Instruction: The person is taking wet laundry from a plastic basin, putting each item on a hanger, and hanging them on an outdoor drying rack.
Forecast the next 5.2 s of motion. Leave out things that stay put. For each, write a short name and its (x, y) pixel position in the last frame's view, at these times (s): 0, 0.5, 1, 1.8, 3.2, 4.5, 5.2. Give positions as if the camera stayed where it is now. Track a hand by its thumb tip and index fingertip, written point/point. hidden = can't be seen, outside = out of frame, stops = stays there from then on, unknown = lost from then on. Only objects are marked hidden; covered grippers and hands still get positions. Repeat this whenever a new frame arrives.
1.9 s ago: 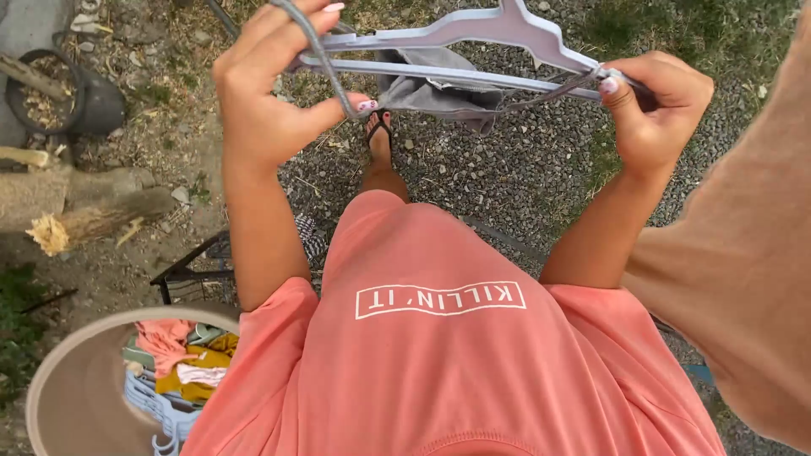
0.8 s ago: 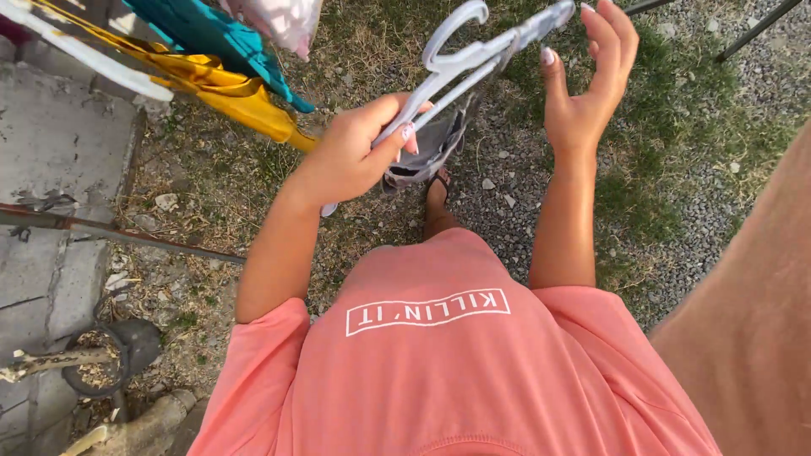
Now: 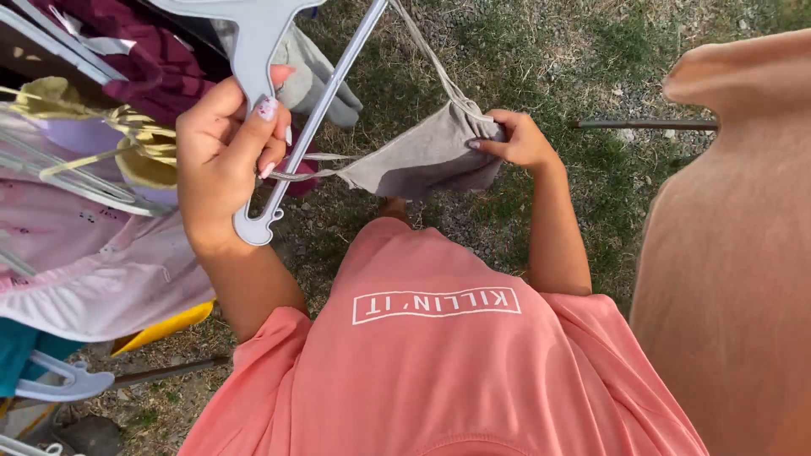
gray strappy bra top: (424, 155) outside outside outside hidden hidden hidden
pale blue plastic hanger: (279, 38) outside outside outside hidden hidden hidden
left hand: (271, 100)/(283, 68) outside outside outside (357, 102)/(340, 90) outside outside
right hand: (475, 147)/(478, 133) outside outside outside outside/(334, 20) outside outside

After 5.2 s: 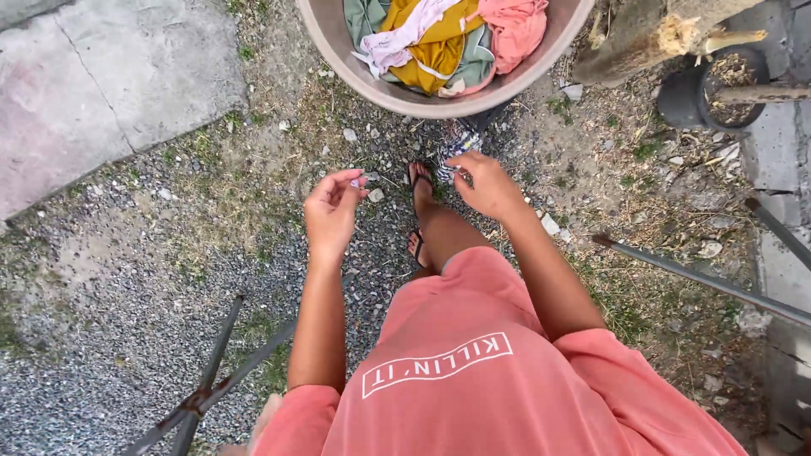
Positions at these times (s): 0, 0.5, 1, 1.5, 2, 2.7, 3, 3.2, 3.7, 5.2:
light pink strappy bra top: (405, 32) outside outside outside outside outside outside outside outside outside
left hand: (355, 186)/(360, 172) (365, 64)/(370, 55) (412, 28)/(412, 12) outside outside outside outside outside outside outside
right hand: (460, 175)/(448, 164) (428, 33)/(430, 20) (422, 16)/(427, 6) outside outside outside outside (565, 49)/(532, 43) (550, 91)/(539, 73) (484, 72)/(504, 37)

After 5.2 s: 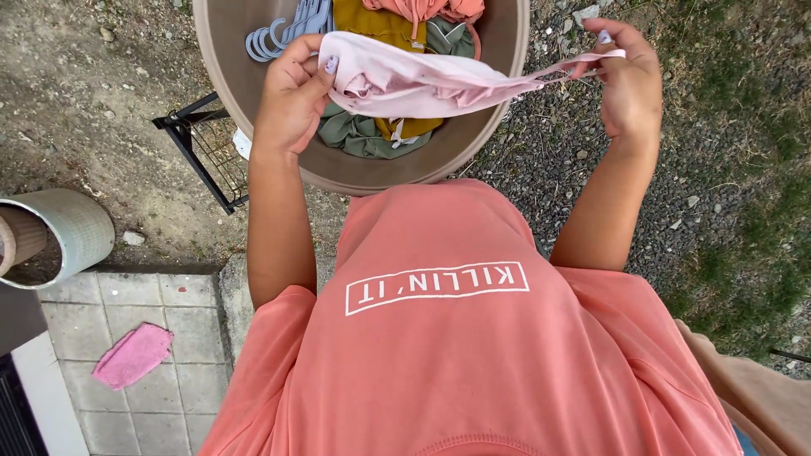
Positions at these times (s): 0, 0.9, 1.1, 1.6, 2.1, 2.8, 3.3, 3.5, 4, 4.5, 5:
light pink strappy bra top: (418, 84) (416, 102) (417, 82) (472, 97) (380, 88) (352, 110) (368, 97) (374, 95) (375, 89) (369, 91) (355, 73)
pale blue plastic hanger: hidden hidden hidden hidden hidden hidden hidden hidden (310, 30) (308, 23) (346, 52)
left hand: (336, 67)/(337, 45) (393, 110)/(391, 86) (427, 100)/(412, 92) (343, 116)/(322, 145) (234, 156)/(151, 57) (225, 102)/(182, 68) (308, 81)/(282, 80) (325, 67)/(299, 65) (330, 64)/(319, 67) (317, 50)/(311, 59) (292, 66)/(281, 79)
right hand: (599, 57)/(585, 23) (454, 75)/(440, 66) (439, 80)/(446, 98) (518, 28)/(504, 20) (498, 55)/(496, 50) (552, 16)/outside (447, 38)/(430, 25) (437, 26)/(424, 14) (468, 41)/(459, 29) (468, 54)/(455, 25) (461, 50)/(494, 32)

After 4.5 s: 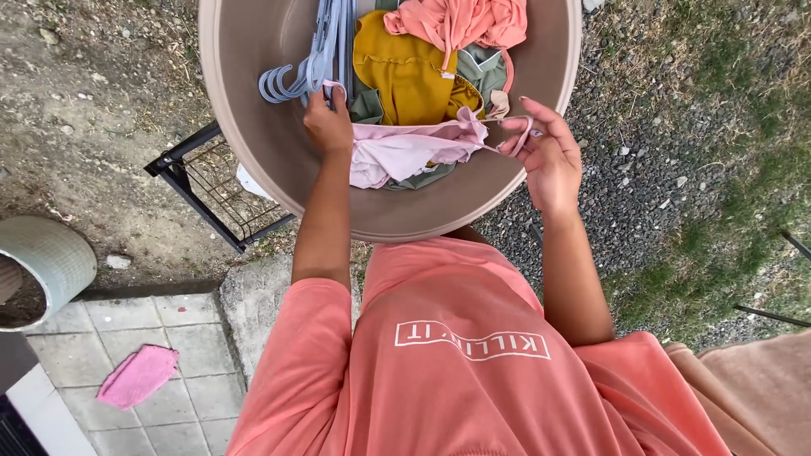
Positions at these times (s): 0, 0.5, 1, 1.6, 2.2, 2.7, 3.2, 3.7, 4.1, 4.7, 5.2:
light pink strappy bra top: (408, 149) (405, 142) (432, 150) (610, 137) (767, 128) outside outside outside outside outside outside
pale blue plastic hanger: (323, 57) (405, 141) (535, 193) outside outside outside outside outside outside outside outside
left hand: (335, 88)/(328, 97) (349, 165)/(336, 179) (479, 189)/(473, 200) (781, 195)/outside outside outside outside outside outside outside outside
right hand: (537, 135)/(525, 106) (554, 164)/(595, 151) (627, 216)/(638, 214) outside outside outside outside outside outside outside outside

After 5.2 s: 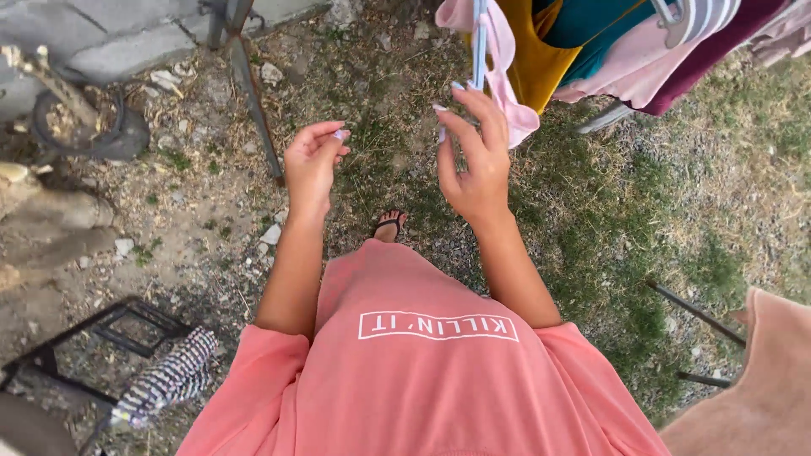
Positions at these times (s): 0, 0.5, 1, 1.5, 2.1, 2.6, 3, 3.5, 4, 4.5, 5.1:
left hand: (343, 136)/(342, 125) (234, 337)/(230, 327) outside outside outside outside outside outside outside outside outside
right hand: (450, 131)/(441, 117) (272, 312)/(250, 316) (118, 444)/(101, 454) outside outside outside outside outside outside outside outside

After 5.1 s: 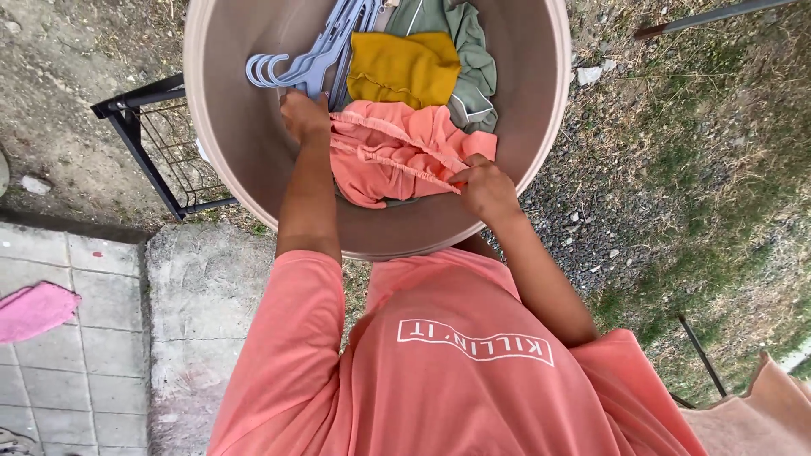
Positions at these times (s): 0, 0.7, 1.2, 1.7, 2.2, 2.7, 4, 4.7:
coral elastic-waist shorts: (399, 152) (447, 178) (499, 239) (560, 304) (722, 392) (800, 447) outside outside
pale blue plastic hanger: (310, 63) (384, 165) (457, 241) (533, 280) outside outside outside outside
left hand: (322, 95)/(306, 97) (326, 157)/(356, 156) (393, 202)/(431, 196) (476, 245)/(470, 246) (560, 308)/(574, 327) (733, 376)/(802, 371) outside outside
right hand: (468, 185)/(452, 182) (531, 155)/(530, 123) (557, 215)/(567, 189) (618, 265)/(622, 249) outside/(808, 357) outside/(810, 427) outside outside

